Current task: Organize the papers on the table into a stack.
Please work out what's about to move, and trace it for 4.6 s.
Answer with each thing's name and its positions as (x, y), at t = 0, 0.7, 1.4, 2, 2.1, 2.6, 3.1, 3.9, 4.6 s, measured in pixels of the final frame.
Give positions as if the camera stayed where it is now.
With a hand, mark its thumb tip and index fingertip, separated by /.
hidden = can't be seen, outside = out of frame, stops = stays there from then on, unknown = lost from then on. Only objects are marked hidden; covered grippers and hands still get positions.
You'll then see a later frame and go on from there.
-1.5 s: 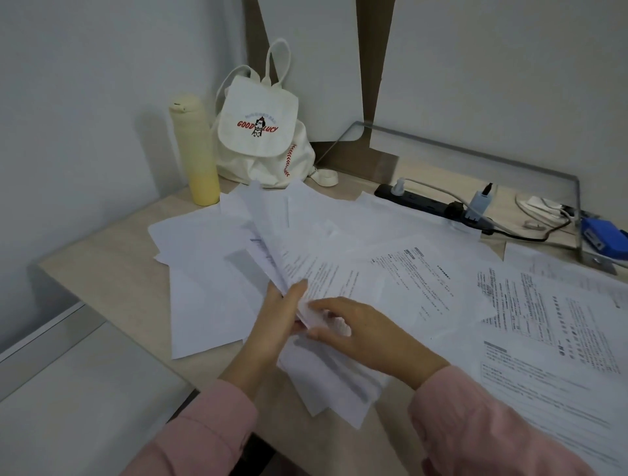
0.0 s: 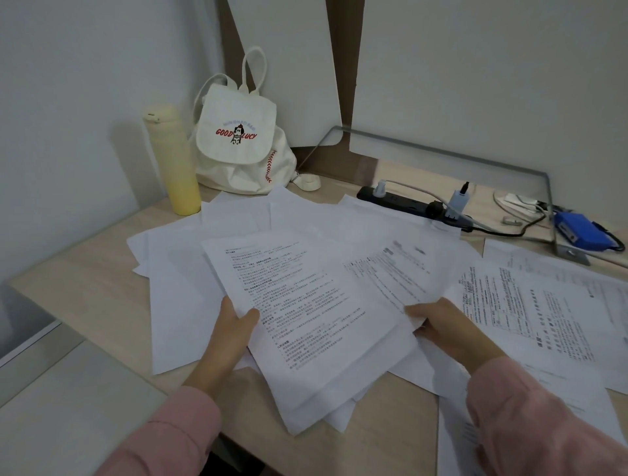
stack of printed papers: (304, 324) (330, 359) (329, 351) (321, 347) (320, 347) (317, 337) (309, 349) (314, 327) (339, 246)
printed sheet with formulas: (402, 275) (372, 168) (313, 334) (311, 327) (309, 328) (308, 331) (287, 354) hidden hidden
printed text sheet: hidden hidden (383, 274) (392, 280) (392, 275) (407, 166) (331, 280) (310, 317) (339, 241)
left hand: (261, 307)/(257, 288) (264, 319)/(271, 300) (259, 314)/(263, 302) (251, 313)/(256, 300) (250, 312)/(253, 298) (250, 312)/(253, 297) (250, 311)/(255, 298) (261, 312)/(261, 287) (280, 264)/(271, 234)
right hand: (406, 309)/(396, 304) (416, 183)/(421, 171) (376, 265)/(384, 257) (404, 273)/(411, 274) (411, 259)/(417, 263) (488, 164)/(494, 164) (321, 299)/(325, 303) (349, 289)/(354, 273) (385, 264)/(377, 241)

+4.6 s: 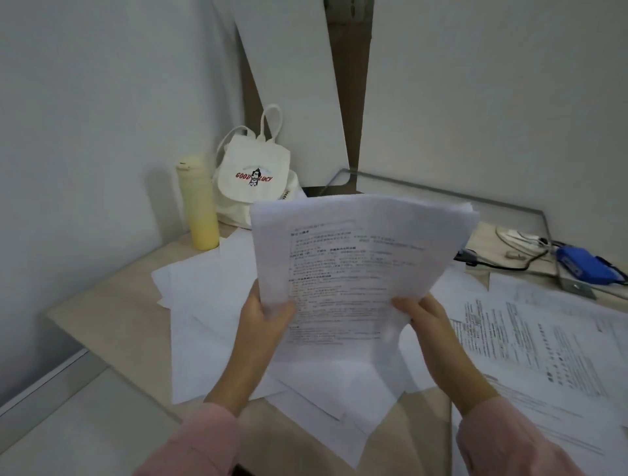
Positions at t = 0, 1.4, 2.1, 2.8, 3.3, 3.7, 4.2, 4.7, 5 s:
stack of printed papers: (348, 280) outside (537, 468) stops
printed text sheet: (348, 275) outside (530, 461) (530, 461) (530, 461) (530, 461) (530, 461) hidden hidden
printed sheets with bold headings: (530, 339) (530, 339) (546, 339) (545, 340) (540, 338) (529, 335) (598, 297) (623, 257) (567, 287)
printed text sheet: hidden (409, 275) (409, 275) (409, 275) (416, 279) (415, 279) (489, 228) (375, 247) (331, 302)
left hand: (296, 297)/(289, 269) (473, 462)/(482, 435) (513, 375)/(507, 342) (474, 321)/(450, 290) (427, 335)/(450, 323) (445, 299)/(446, 313) (491, 228)/(505, 215) (333, 283)/(346, 267) (270, 328)/(274, 317)
right hand: (393, 297)/(385, 275) outside (602, 388)/outside (622, 372)/outside (622, 370)/outside (600, 363)/outside outside outside outside

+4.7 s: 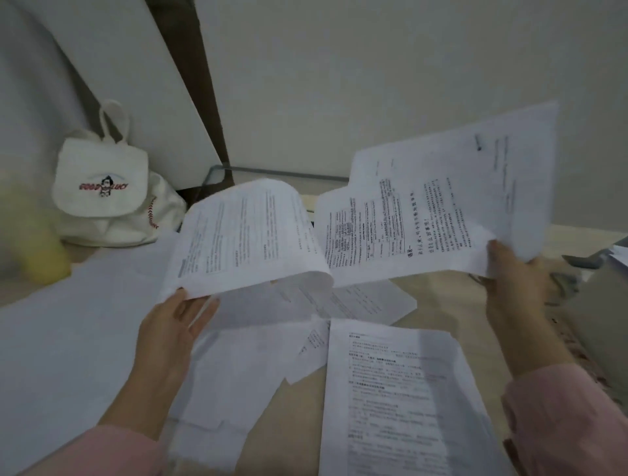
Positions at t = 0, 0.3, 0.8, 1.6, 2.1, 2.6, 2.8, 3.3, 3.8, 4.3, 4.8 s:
printed sheets with bold headings: (432, 211) (402, 246) (398, 230) (226, 335) (202, 354) (202, 362) (200, 353) (192, 357) (225, 344) stops
printed text sheet: (245, 240) (215, 307) (212, 347) (211, 375) hidden hidden hidden hidden hidden hidden hidden
printed text sheet: hidden hidden hidden (323, 320) (319, 307) (308, 314) (315, 314) (277, 376) hidden hidden hidden
printed sheet with text boxes: (353, 304) (353, 304) (353, 304) (353, 304) (353, 304) (353, 304) (353, 304) (353, 304) (338, 294) (336, 283) (310, 191)
left hand: (185, 288)/(196, 269) (121, 356)/(131, 342) (90, 368)/(95, 371) (165, 345)/(174, 343) (134, 384)/(145, 373) (123, 391)/(129, 389) (122, 386)/(131, 378) (161, 375)/(168, 361) (184, 348)/(180, 330) (182, 348)/(173, 334) (184, 349)/(179, 332)
right hand: (492, 240)/(509, 226) (454, 277)/(464, 263) (456, 261)/(467, 253) (285, 378)/(288, 377) (351, 331)/(347, 331) (348, 336)/(343, 328) (348, 340)/(341, 322) (265, 383)/(255, 388) (383, 305)/(415, 290) (394, 269)/(395, 272) (406, 151)/(412, 162)

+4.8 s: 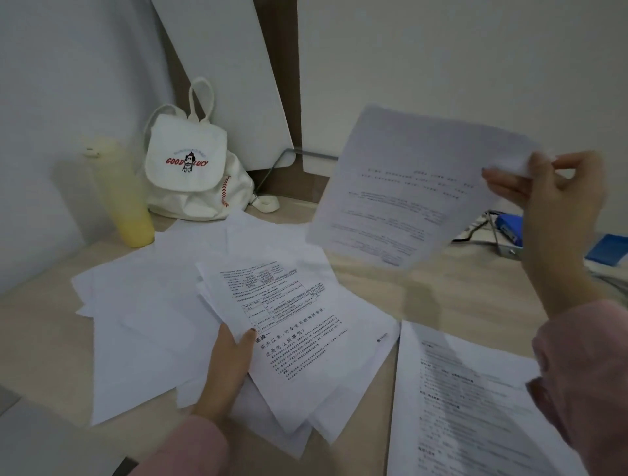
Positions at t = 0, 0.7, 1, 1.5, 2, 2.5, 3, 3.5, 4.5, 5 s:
stack of printed papers: (476, 412) (476, 412) (476, 412) (476, 412) (476, 412) (476, 412) (476, 412) (476, 412) (489, 458) (480, 401)
printed sheets with bold headings: (289, 329) (294, 346) (295, 354) (280, 337) (264, 243) (293, 263) (303, 264) (436, 383) (477, 443) (469, 390)
printed sheet with text boxes: (412, 186) (323, 274) (289, 292) (267, 315) (247, 240) (281, 265) (297, 267) (449, 402) (503, 471) (488, 407)
left hand: (254, 328)/(248, 311) (262, 320)/(256, 306) (259, 318)/(251, 301) (254, 328)/(248, 302) (205, 277)/(212, 252) (216, 278)/(215, 252) (246, 303)/(246, 284) (359, 348)/(360, 324) outside/(421, 419) (437, 470)/(420, 388)
right hand: (542, 149)/(552, 163) (410, 306)/(403, 295) (369, 334)/(364, 345) (321, 361)/(328, 385) (327, 274)/(325, 261) (344, 283)/(335, 254) (362, 304)/(346, 284) (518, 405)/(508, 363) outside/(525, 437) outside/(506, 429)

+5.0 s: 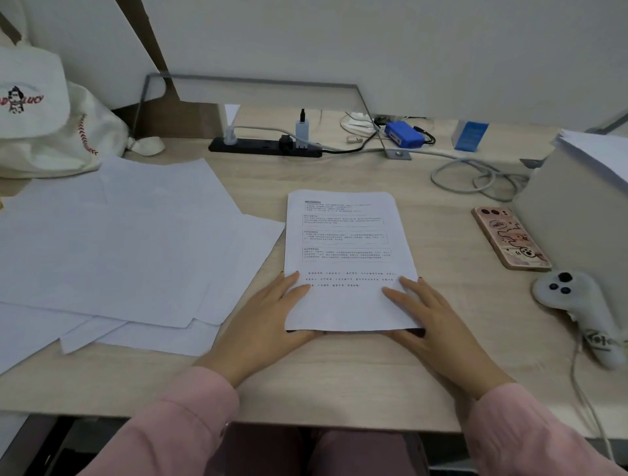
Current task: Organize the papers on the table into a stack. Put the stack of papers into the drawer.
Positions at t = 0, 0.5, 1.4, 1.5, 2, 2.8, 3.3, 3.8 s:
stack of printed papers: (348, 260) (344, 236) (301, 225) stops
printed sheets with bold headings: (348, 260) (346, 239) hidden hidden hidden hidden hidden hidden
printed sheet with text boxes: (348, 258) (344, 234) (301, 225) stops
thin bundle of printed sheets: (123, 265) (123, 265) (145, 258) (141, 262) (145, 263) (111, 297) (128, 275) (117, 294)
left hand: (326, 326)/(311, 272) (323, 298)/(308, 253) (187, 316)/(165, 263) (184, 313)/(166, 262) (130, 314)/(134, 278) outside/(36, 267) (16, 296)/(44, 292) (53, 313)/(56, 294)
right hand: (383, 331)/(382, 284) (377, 303)/(377, 263) (232, 246)/(244, 240) (231, 250)/(236, 250) (186, 254)/(192, 247) (136, 325)/(118, 301) (199, 201)/(200, 200) (116, 346)/(101, 299)

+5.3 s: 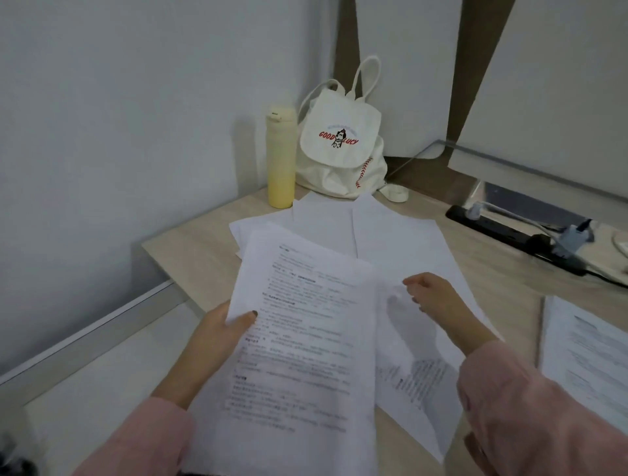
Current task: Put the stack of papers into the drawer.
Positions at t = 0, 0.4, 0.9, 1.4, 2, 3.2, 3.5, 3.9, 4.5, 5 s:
thin bundle of printed sheets: (294, 358) (268, 347) (281, 345) (298, 335) (311, 336) (298, 363) (298, 366) (305, 367) (298, 381) (300, 366)
printed sheets with bold headings: (422, 270) (403, 287) (405, 273) (434, 276) (421, 254) (388, 300) (391, 298) (380, 300) (333, 314) (354, 294)
left hand: (256, 310)/(262, 299) (212, 317)/(216, 308) (224, 313)/(229, 301) (247, 302)/(249, 290) (257, 306)/(257, 292) (260, 306)/(264, 294) (260, 306)/(265, 295) (268, 297)/(274, 293) (282, 307)/(276, 296) (284, 300)/(278, 294)
right hand: (408, 284)/(400, 281) (352, 310)/(368, 310) (478, 311)/(481, 298) (381, 319)/(402, 288) (449, 267)/(431, 264) (432, 347)/(434, 331) (441, 339)/(440, 309) (437, 329)/(427, 332) (393, 344)/(373, 336) (467, 288)/(433, 278)

